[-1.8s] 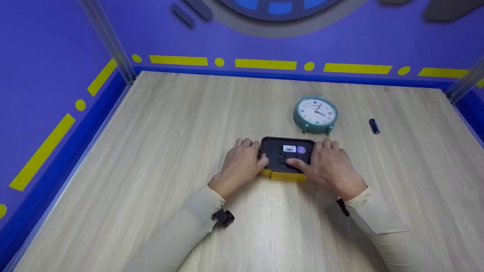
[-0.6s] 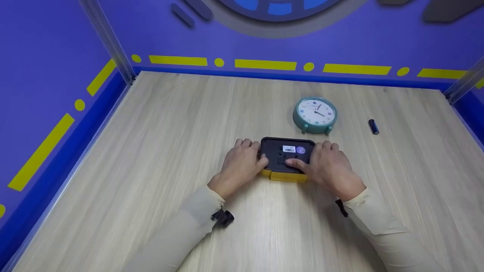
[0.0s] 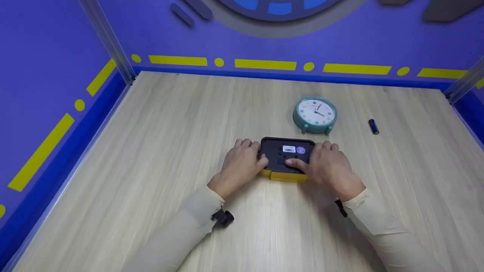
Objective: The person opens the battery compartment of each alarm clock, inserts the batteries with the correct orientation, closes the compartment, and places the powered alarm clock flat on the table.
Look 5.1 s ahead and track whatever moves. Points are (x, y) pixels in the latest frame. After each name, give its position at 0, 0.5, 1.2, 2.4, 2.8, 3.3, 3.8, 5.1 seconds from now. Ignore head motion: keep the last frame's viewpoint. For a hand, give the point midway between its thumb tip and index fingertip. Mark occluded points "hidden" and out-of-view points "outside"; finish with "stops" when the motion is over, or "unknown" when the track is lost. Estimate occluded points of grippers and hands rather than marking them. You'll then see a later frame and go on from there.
yellow rectangular alarm clock: (287, 158) (287, 158) (287, 158) (289, 159) (289, 158) (291, 156) (291, 152) (291, 148)
left hand: (264, 155) (263, 156) (263, 155) (262, 159) (261, 159) (263, 155) (267, 155) (275, 146)
right hand: (309, 160) (309, 161) (308, 160) (318, 157) (317, 159) (318, 157) (317, 157) (299, 154)

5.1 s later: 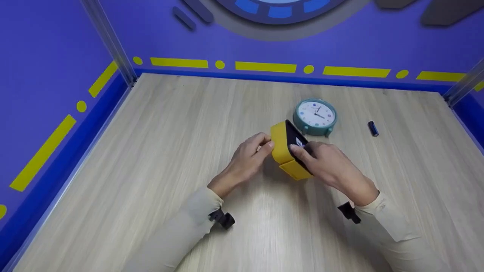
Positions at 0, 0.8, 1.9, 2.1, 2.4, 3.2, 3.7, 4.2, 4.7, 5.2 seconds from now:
yellow rectangular alarm clock: (291, 150) (297, 150) (300, 149) (300, 150) (298, 149) (299, 149) (301, 149) (306, 149) (305, 152) (301, 154)
left hand: (275, 148) (283, 150) (290, 152) (290, 152) (288, 152) (285, 163) (288, 167) (289, 170) (286, 169) (278, 165)
right hand: (299, 155) (303, 148) (309, 143) (309, 144) (309, 143) (321, 131) (319, 139) (328, 145) (335, 148) (335, 154)

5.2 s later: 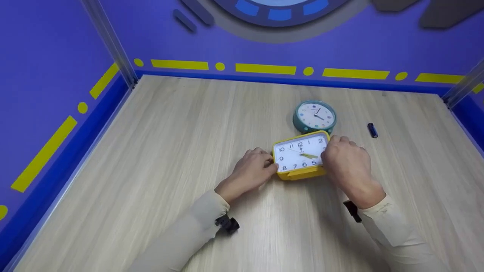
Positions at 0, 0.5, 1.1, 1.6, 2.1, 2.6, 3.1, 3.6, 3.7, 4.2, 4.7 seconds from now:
yellow rectangular alarm clock: (301, 156) (293, 159) (288, 161) (288, 161) (285, 160) (279, 157) (278, 157) (276, 156) (274, 153) (265, 143) (257, 134)
left hand: (278, 166) (267, 168) (264, 166) (264, 165) (260, 166) (254, 163) (252, 162) (250, 158) (248, 156) (240, 146) (233, 137)
right hand: (334, 156) (326, 161) (319, 166) (318, 168) (316, 169) (309, 166) (308, 165) (307, 163) (305, 160) (294, 149) (283, 139)

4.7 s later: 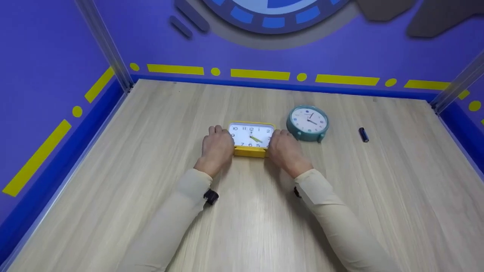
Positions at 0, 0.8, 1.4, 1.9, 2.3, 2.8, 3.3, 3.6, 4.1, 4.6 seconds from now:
yellow rectangular alarm clock: (251, 138) (243, 127) (240, 123) stops
left hand: (228, 141) (222, 128) (220, 125) (218, 126) (219, 126) (221, 125) (228, 114) (250, 120) (264, 131) (272, 141)
right hand: (277, 143) (268, 132) (265, 127) (265, 126) (263, 125) (262, 133) (267, 137) (273, 137) (292, 130) (320, 128)

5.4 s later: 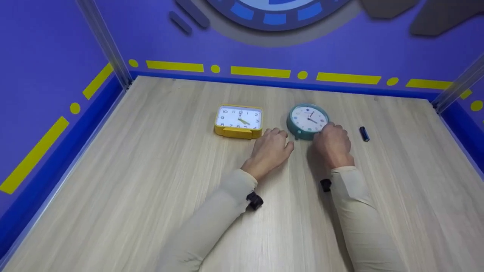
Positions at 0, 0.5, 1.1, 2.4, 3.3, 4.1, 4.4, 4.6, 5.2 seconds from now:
teal round alarm clock: (308, 122) (308, 121) (308, 121) (299, 136) (288, 157) (286, 167) stops
left hand: (291, 142) (298, 137) (297, 135) (287, 153) (273, 174) (272, 189) (267, 183) (266, 173) (268, 171)
right hand: (327, 135) (326, 140) (325, 140) (316, 156) (308, 183) (308, 194) (315, 192) (315, 184) (298, 176)

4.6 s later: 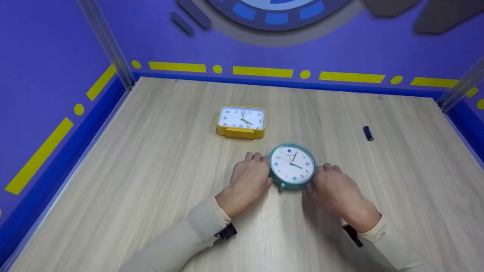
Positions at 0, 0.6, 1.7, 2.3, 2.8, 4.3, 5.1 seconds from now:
left hand: (269, 173) (271, 171) (281, 162) (282, 158) (273, 157) (273, 161) (272, 166)
right hand: (318, 184) (301, 176) (304, 173) (307, 172) (308, 166) (313, 155) (312, 166)

